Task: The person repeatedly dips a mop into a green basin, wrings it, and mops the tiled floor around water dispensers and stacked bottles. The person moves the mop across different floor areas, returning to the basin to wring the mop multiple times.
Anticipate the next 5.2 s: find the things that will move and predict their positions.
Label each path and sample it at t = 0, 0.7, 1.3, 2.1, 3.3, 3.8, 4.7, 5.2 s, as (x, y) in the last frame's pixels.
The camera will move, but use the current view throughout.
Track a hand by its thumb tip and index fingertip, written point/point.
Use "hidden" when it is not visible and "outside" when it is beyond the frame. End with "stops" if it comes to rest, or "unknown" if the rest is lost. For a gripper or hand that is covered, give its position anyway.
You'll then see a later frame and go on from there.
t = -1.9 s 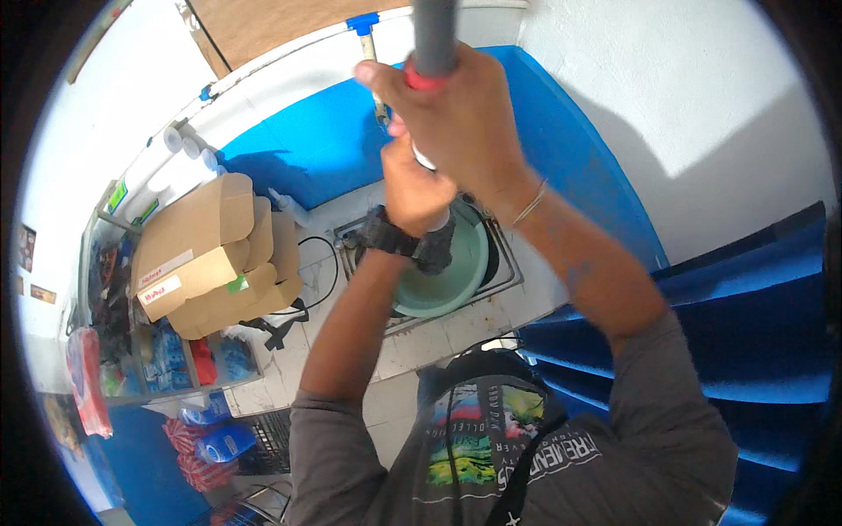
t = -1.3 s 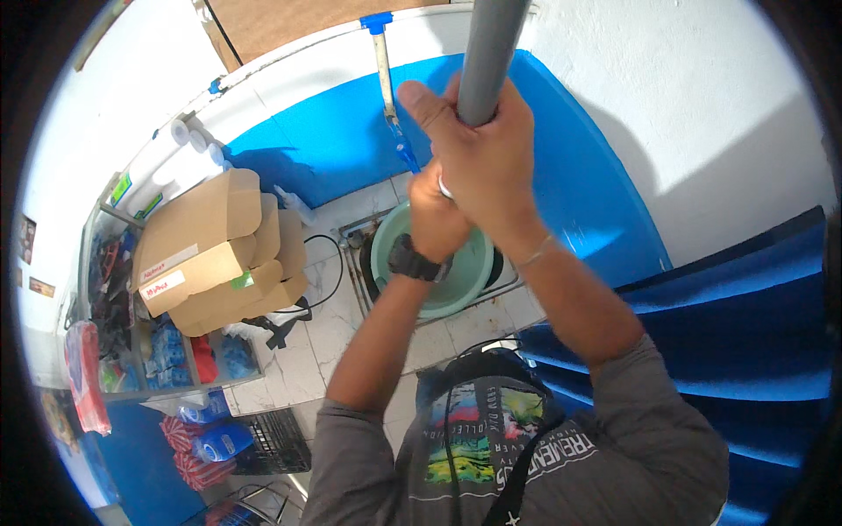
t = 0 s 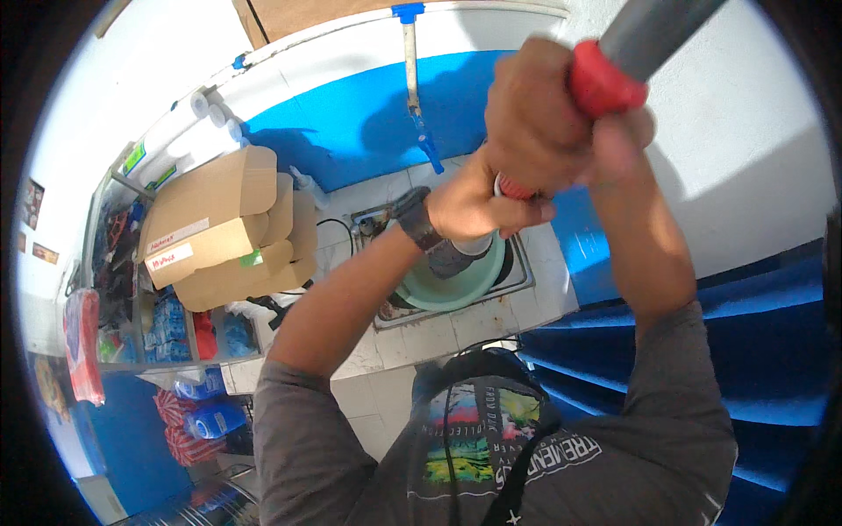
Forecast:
gray and red twist mop: (603, 82) (582, 66) (489, 83) (460, 82) (384, 128) (378, 142) (377, 146) (529, 164)
green plastic basin: (450, 270) (450, 270) (450, 270) (450, 270) (459, 240) (468, 220) (446, 252) (437, 271)
left hand: (538, 204)/(532, 205) (526, 176)/(522, 174) (509, 161)/(493, 152) (479, 154)/(467, 155) (427, 178)/(426, 187) (410, 194)/(411, 204) (420, 204)/(416, 208) (499, 254)/(490, 229)
right hand: (511, 48)/(539, 98) (531, 110)/(551, 118) (446, 82)/(454, 95) (419, 87)/(426, 82) (449, 266)/(459, 255) (456, 274)/(462, 262) (486, 258)/(486, 250) (717, 159)/(616, 31)

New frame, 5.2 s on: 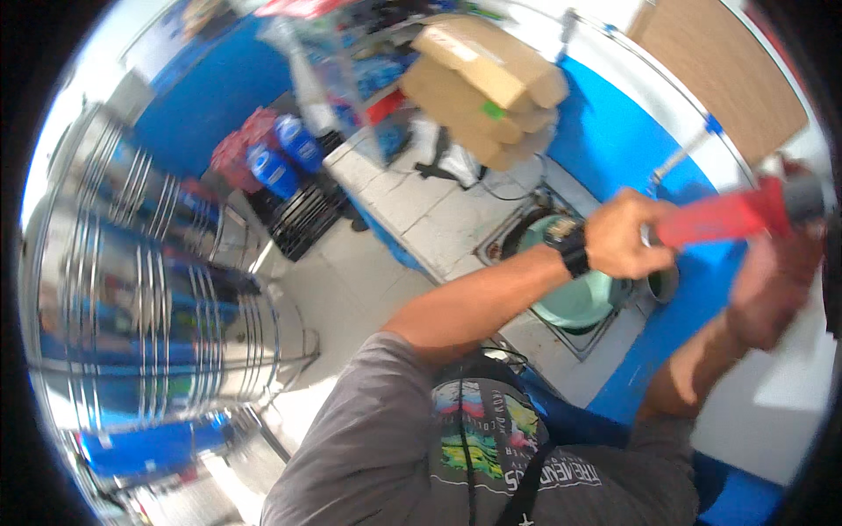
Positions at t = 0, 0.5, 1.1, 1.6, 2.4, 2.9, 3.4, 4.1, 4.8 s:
gray and red twist mop: (730, 217) (392, 264) (271, 358) (278, 383) (231, 422) (273, 398) (251, 403) (303, 381) (256, 492)
left hand: (668, 255)/(675, 239) (419, 280)/(394, 231) (345, 328)/(324, 311) (348, 348)/(347, 340) (271, 393)/(271, 399) (329, 366)/(324, 358) (299, 378)/(290, 381) (366, 332)/(363, 328) (275, 458)/(282, 463)

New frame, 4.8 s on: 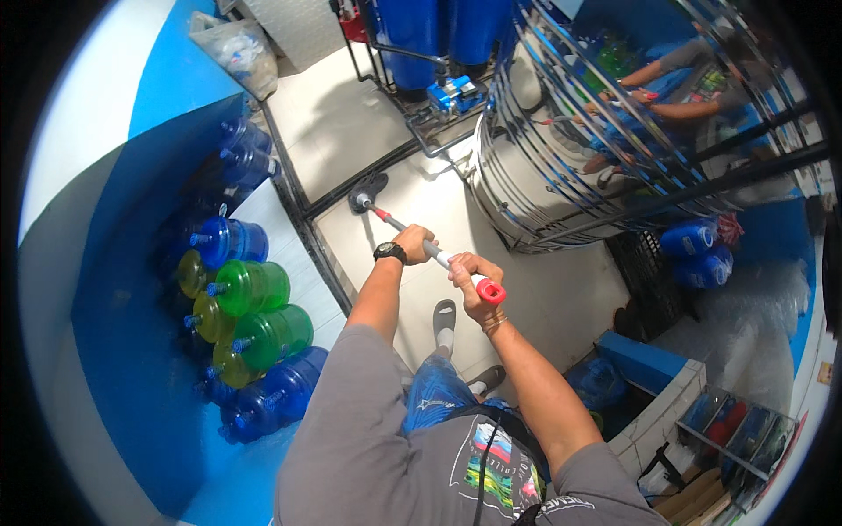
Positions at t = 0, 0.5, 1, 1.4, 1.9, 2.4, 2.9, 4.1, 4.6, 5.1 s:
gray and red twist mop: (384, 216) (382, 276) (545, 392) (524, 385) (349, 322) (344, 281) (405, 187) (408, 260) (437, 285) (563, 264)
left hand: (435, 244)/(425, 250) (437, 297)/(426, 298) (567, 438)/(573, 430) (555, 436)/(560, 428) (418, 332)/(409, 337) (396, 296)/(386, 305) (445, 225)/(440, 234) (483, 283)/(470, 297) (497, 293)/(485, 302) (607, 295)/(591, 295)
right hand: (455, 267)/(454, 278) (466, 345)/(467, 346) (610, 498)/(604, 500) (592, 499)/(588, 502) (425, 393)/(436, 401) (392, 342)/(408, 345) (469, 209)/(492, 207) (475, 324)/(501, 326) (557, 319)/(573, 324) (663, 326)/(667, 334)

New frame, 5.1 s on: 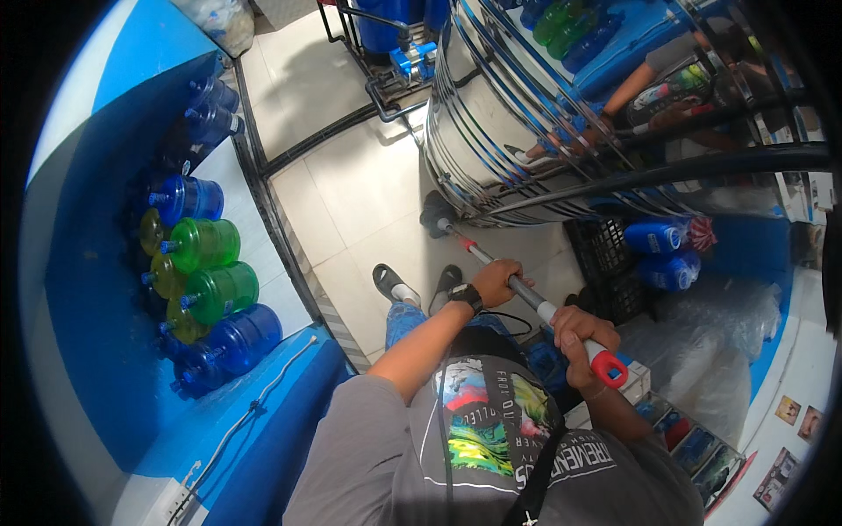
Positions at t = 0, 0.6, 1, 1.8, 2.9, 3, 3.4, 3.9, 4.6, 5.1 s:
gray and red twist mop: (470, 245) (339, 274) (291, 291) (292, 237) (378, 215) (361, 223) (284, 256) (246, 245) (356, 388) (392, 426)
left hand: (529, 283)/(513, 280) (416, 273)/(410, 286) (350, 282)/(347, 297) (332, 253)/(331, 263) (456, 238)/(436, 244) (443, 237)/(426, 246) (359, 236)/(357, 249) (303, 209)/(306, 218) (377, 336)/(380, 345) (380, 356)/(393, 356)
right hand: (563, 335)/(567, 345) (416, 338)/(440, 340) (334, 328)/(356, 322) (291, 264)/(313, 250) (377, 286)/(393, 298) (365, 284)/(381, 296) (297, 285)/(324, 284) (244, 212)/(265, 201) (343, 364)/(342, 350) (371, 425)/(367, 414)

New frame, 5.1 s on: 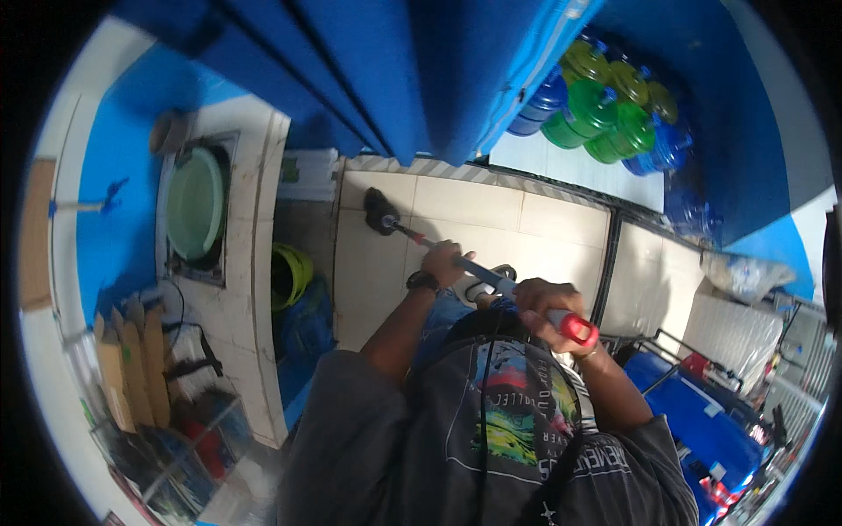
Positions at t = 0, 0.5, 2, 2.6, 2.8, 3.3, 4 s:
gray and red twist mop: (420, 238) (353, 333) (336, 366) (352, 428) (350, 421) (318, 307) (91, 167)
left hand: (470, 253)/(456, 259) (412, 302)/(410, 309) (387, 313)/(389, 315) (378, 380)/(382, 386) (378, 372)/(380, 381) (328, 290)/(334, 296) (188, 227)/(157, 224)
right hand: (525, 317)/(537, 322) (382, 354)/(401, 340) (376, 426)/(364, 422) (371, 435)/(365, 427) (371, 425)/(365, 416) (312, 293)/(280, 286) (91, 224)/(109, 201)

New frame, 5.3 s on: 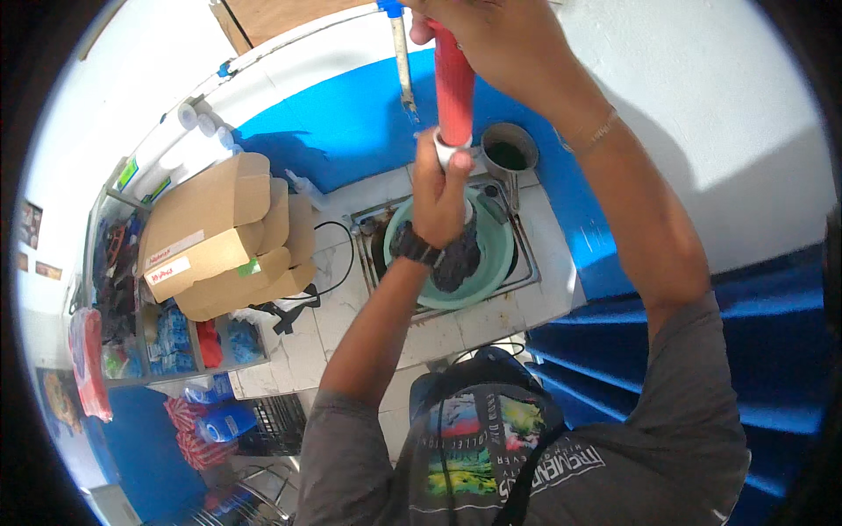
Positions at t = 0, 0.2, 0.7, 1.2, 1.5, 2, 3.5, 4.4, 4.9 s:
gray and red twist mop: (454, 79) (476, 56) (457, 98) (482, 91) (466, 83) (494, 87) (561, 54) (533, 27) (481, 82)
left hand: (467, 149)/(458, 132) (461, 146)/(466, 118) (487, 134)/(463, 105) (504, 153)/(489, 117) (497, 149)/(488, 120) (505, 146)/(492, 131) (539, 167)/(536, 159) (528, 156)/(518, 162) (492, 157)/(472, 148)
right hand: outside outside (415, 33)/(419, 31) (450, 119)/(450, 56) (459, 127)/(451, 88) (434, 84)/(461, 92) (548, 118)/(557, 106) (487, 87)/(530, 100) (430, 92)/(447, 117)

